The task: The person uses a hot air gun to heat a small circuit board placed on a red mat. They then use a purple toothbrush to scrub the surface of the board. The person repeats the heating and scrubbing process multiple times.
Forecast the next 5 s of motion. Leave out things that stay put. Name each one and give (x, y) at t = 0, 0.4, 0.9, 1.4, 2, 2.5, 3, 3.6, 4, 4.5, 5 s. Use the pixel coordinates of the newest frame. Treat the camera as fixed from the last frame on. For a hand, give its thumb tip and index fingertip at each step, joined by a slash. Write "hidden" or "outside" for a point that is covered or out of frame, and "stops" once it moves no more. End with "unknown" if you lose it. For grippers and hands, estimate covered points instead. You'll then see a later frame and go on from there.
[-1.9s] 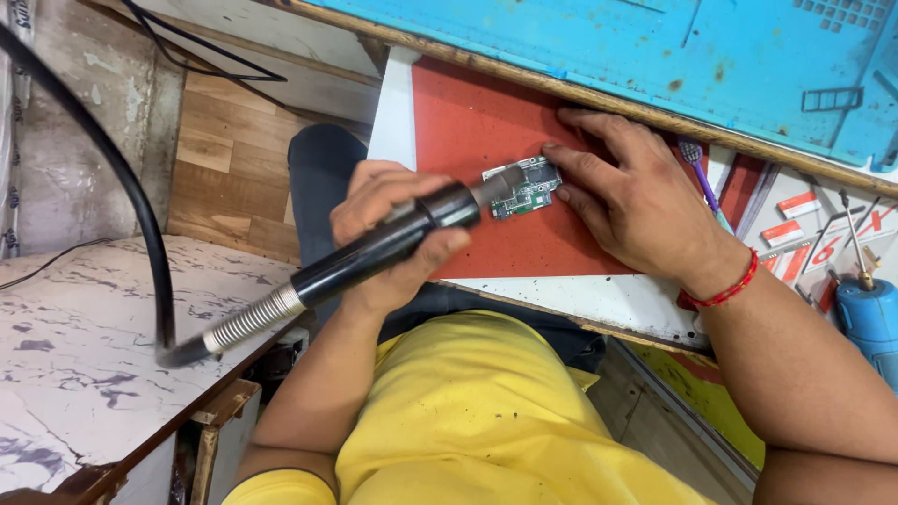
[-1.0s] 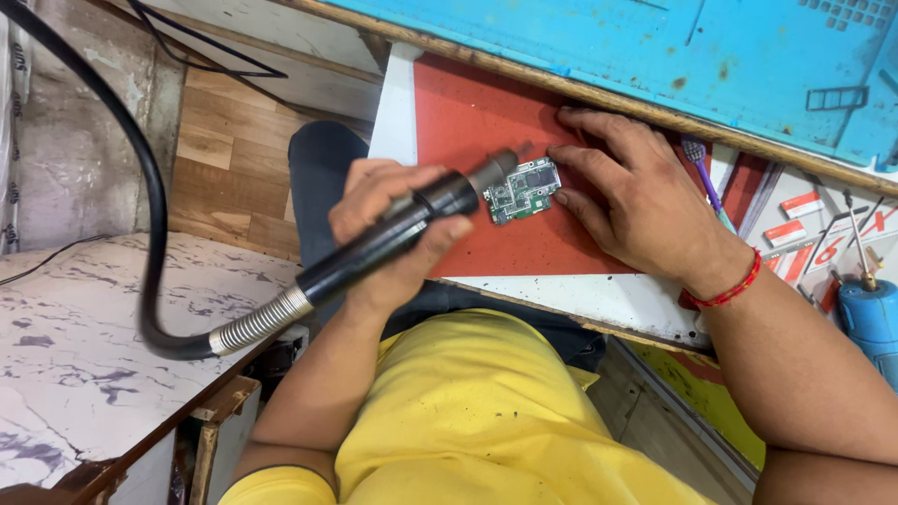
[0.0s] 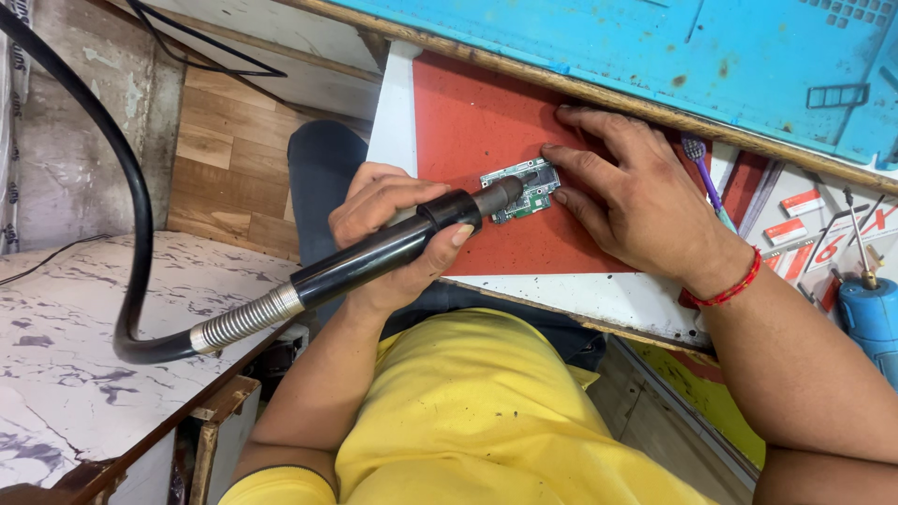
black hot air gun: (376, 255) (381, 250) (370, 245) (390, 252) (398, 261) (389, 253) (386, 246) (397, 252) (400, 253) (381, 253) (377, 252)
small green circuit board: (525, 189) (525, 189) (525, 189) (529, 173) (527, 179) (528, 181) (528, 184) (524, 191) (522, 190) (527, 174) (536, 161)
left hand: (471, 229)/(442, 195) (477, 243)/(452, 196) (465, 228)/(437, 190) (482, 249)/(455, 202) (488, 260)/(463, 204) (483, 256)/(457, 199) (485, 250)/(455, 197) (488, 245)/(455, 188) (486, 247)/(459, 193) (464, 231)/(437, 186) (465, 236)/(443, 194)
right hand: (560, 198)/(547, 151) (560, 198)/(548, 151) (566, 187)/(559, 139) (567, 188)/(560, 138) (567, 190)/(556, 142) (567, 190)/(555, 142) (566, 191)/(556, 143) (563, 199)/(552, 153) (563, 200)/(552, 153) (566, 191)/(563, 143) (550, 208)/(557, 125)

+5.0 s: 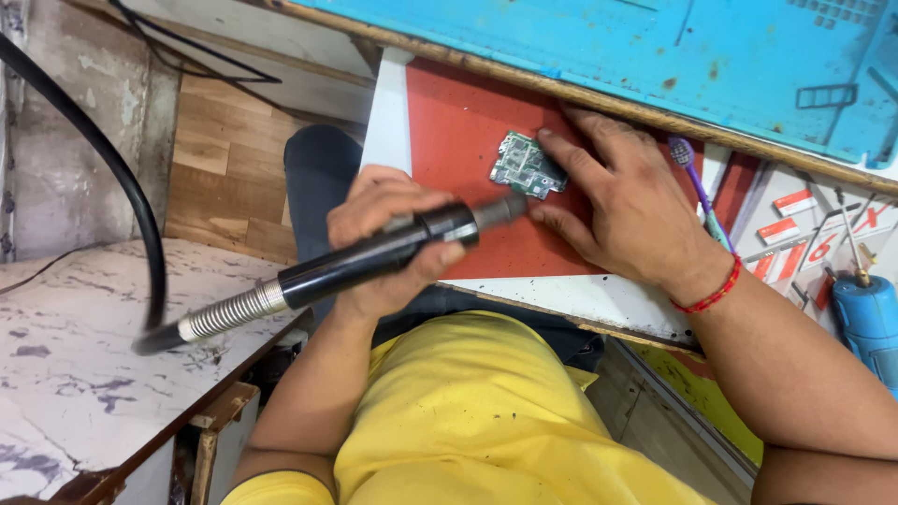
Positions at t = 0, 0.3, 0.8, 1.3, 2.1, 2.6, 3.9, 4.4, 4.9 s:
black hot air gun: (373, 257) (381, 267) (369, 257) (384, 277) outside outside hidden hidden hidden
small green circuit board: (529, 166) (538, 170) (538, 177) (538, 191) (538, 191) (538, 191) (498, 192) (501, 196) (505, 195)
purple toothbrush: (700, 192) (700, 192) (700, 192) (700, 192) hidden hidden (543, 221) (545, 179) (528, 214)
left hand: (460, 240)/(438, 199) (464, 242)/(436, 202) (457, 241)/(436, 202) (477, 263)/(445, 210) (45, 28)/outside outside (497, 238)/(470, 189) (500, 236)/(469, 186) (504, 237)/(471, 178)
right hand: (544, 211)/(549, 130) (559, 207)/(550, 145) (564, 208)/(549, 148) (555, 230)/(543, 162) (598, 189)/(651, 123) (607, 193)/(636, 138) (580, 271)/(566, 212) (584, 260)/(548, 194) (586, 267)/(541, 209)

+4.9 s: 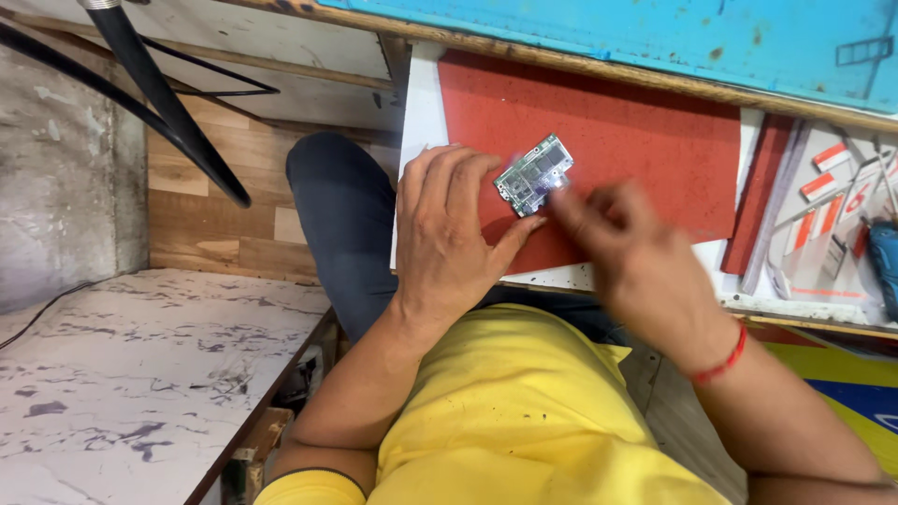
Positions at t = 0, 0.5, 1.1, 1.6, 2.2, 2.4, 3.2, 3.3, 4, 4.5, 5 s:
purple toothbrush: (556, 192) (551, 207) (582, 147) (543, 191) (575, 168) (572, 155) (548, 199) (567, 186) (583, 155) (615, 178) (584, 194)
left hand: (532, 219)/(496, 161) (534, 220)/(502, 158) (537, 218)/(506, 174) (533, 212)/(502, 170) (533, 218)/(503, 171) (532, 218)/(501, 170) (527, 223)/(497, 173) (525, 220)/(497, 174) (635, 442)/(626, 343) (668, 468)/(636, 296) outside/(653, 420)
right hand: (613, 239)/(564, 186) (606, 253)/(560, 199) (626, 225)/(587, 159) (613, 237)/(567, 180) (625, 233)/(581, 175) (627, 216)/(578, 164) (619, 247)/(568, 191) (616, 240)/(569, 183) (605, 192)/(596, 156) (626, 220)/(624, 177) (604, 224)/(595, 192)

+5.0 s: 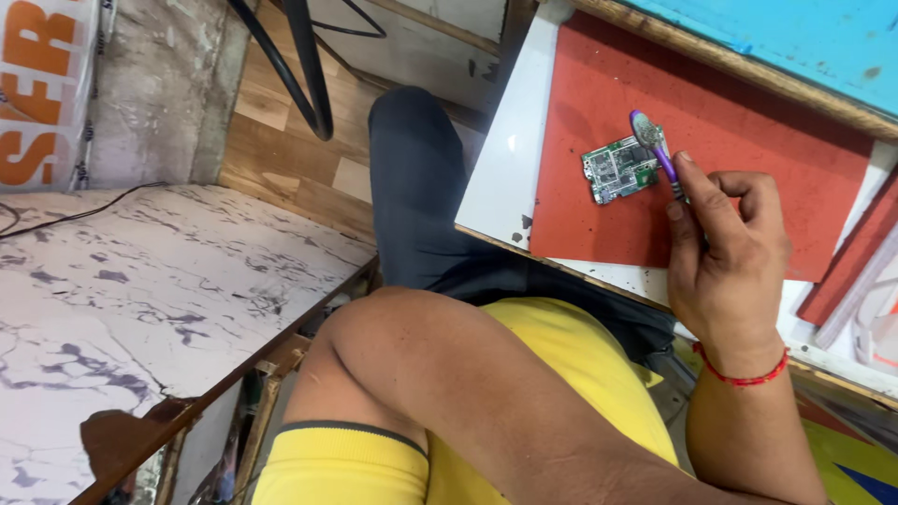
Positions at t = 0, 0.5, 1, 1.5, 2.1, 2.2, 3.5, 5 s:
small green circuit board: (620, 168) (620, 168) (647, 158) (624, 162) stops
purple toothbrush: (668, 168) (664, 175) (649, 194) (669, 162) (618, 186) (661, 163) (666, 129) (675, 138)
left hand: (720, 474)/(729, 333) (829, 485)/(842, 340) (650, 213)/(634, 134) (613, 207)/(604, 146) (609, 195)/(589, 140) (609, 200)/(589, 146) (605, 190)/(596, 126) (610, 200)/(598, 118)
right hand: (679, 207)/(679, 169) (676, 209)/(675, 163) (701, 261)/(672, 184) (696, 237)/(664, 171) (673, 235)/(640, 174) (681, 231)/(650, 167) (695, 215)/(660, 142) (716, 213)/(662, 160)

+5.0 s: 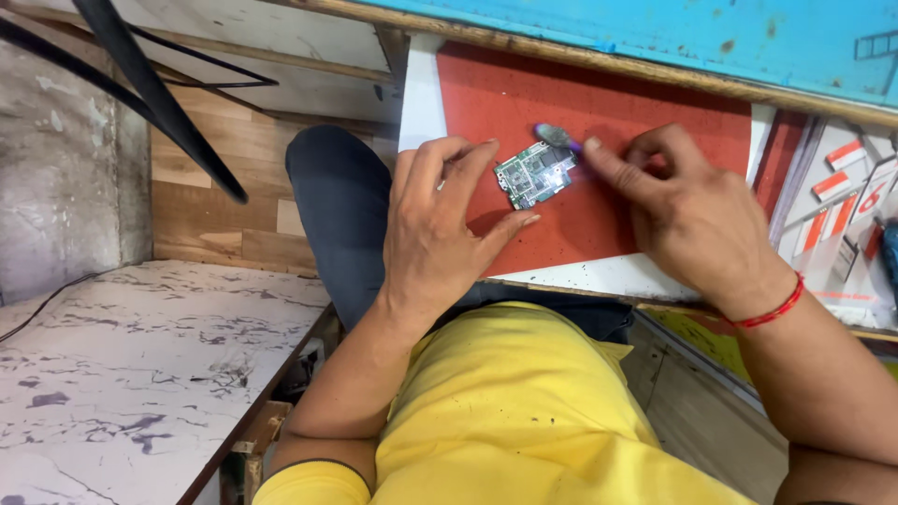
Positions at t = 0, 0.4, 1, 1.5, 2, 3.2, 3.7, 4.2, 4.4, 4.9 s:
purple toothbrush: (577, 146) (580, 160) (555, 193) (571, 162) (573, 167) hidden (539, 187) (545, 181) (541, 190) (543, 174)
left hand: (527, 220)/(495, 147) (534, 220)/(505, 165) (536, 212)/(508, 164) (531, 213)/(505, 163) (529, 211)/(500, 162) (528, 210)/(503, 158) (527, 211)/(501, 163) (528, 211)/(502, 162) stops
right hand: (630, 210)/(569, 170) (632, 220)/(575, 180) (638, 226)/(581, 180) (625, 220)/(572, 177) (614, 229)/(568, 181) (627, 230)/(574, 173) (614, 220)/(563, 168) (616, 220)/(568, 167) (618, 222)/(568, 168) (603, 233)/(555, 183)

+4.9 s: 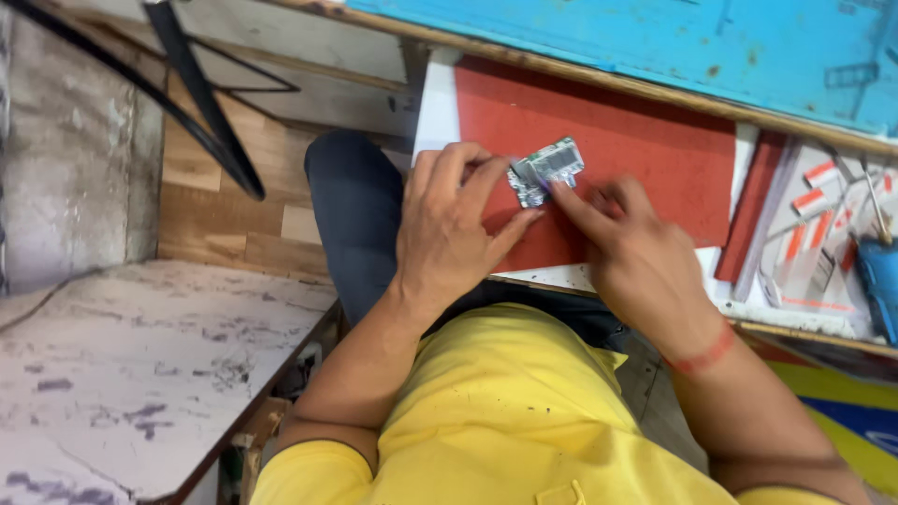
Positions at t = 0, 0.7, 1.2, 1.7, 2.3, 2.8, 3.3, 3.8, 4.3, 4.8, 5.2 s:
small green circuit board: (544, 171) (546, 173) (544, 175) (541, 181) (558, 193) (565, 191) (558, 174) (558, 167) (559, 165) (557, 169) (546, 172)
purple toothbrush: (546, 181) (571, 182) (589, 183) (571, 169) hidden hidden (594, 147) (574, 160) (549, 190) (574, 164) (587, 162)
left hand: (529, 218)/(506, 163) (530, 219)/(510, 169) (530, 218)/(505, 174) (527, 220)/(503, 176) (542, 235)/(513, 188) (546, 236)/(522, 186) (539, 218)/(519, 169) stops
right hand: (602, 238)/(557, 189) (611, 233)/(565, 184) (626, 256)/(588, 198) (618, 235)/(578, 177) (623, 242)/(590, 185) (635, 250)/(596, 191) (625, 228)/(589, 177) (616, 224)/(576, 171) (624, 226)/(580, 175) (625, 215)/(589, 158) (640, 217)/(603, 161)

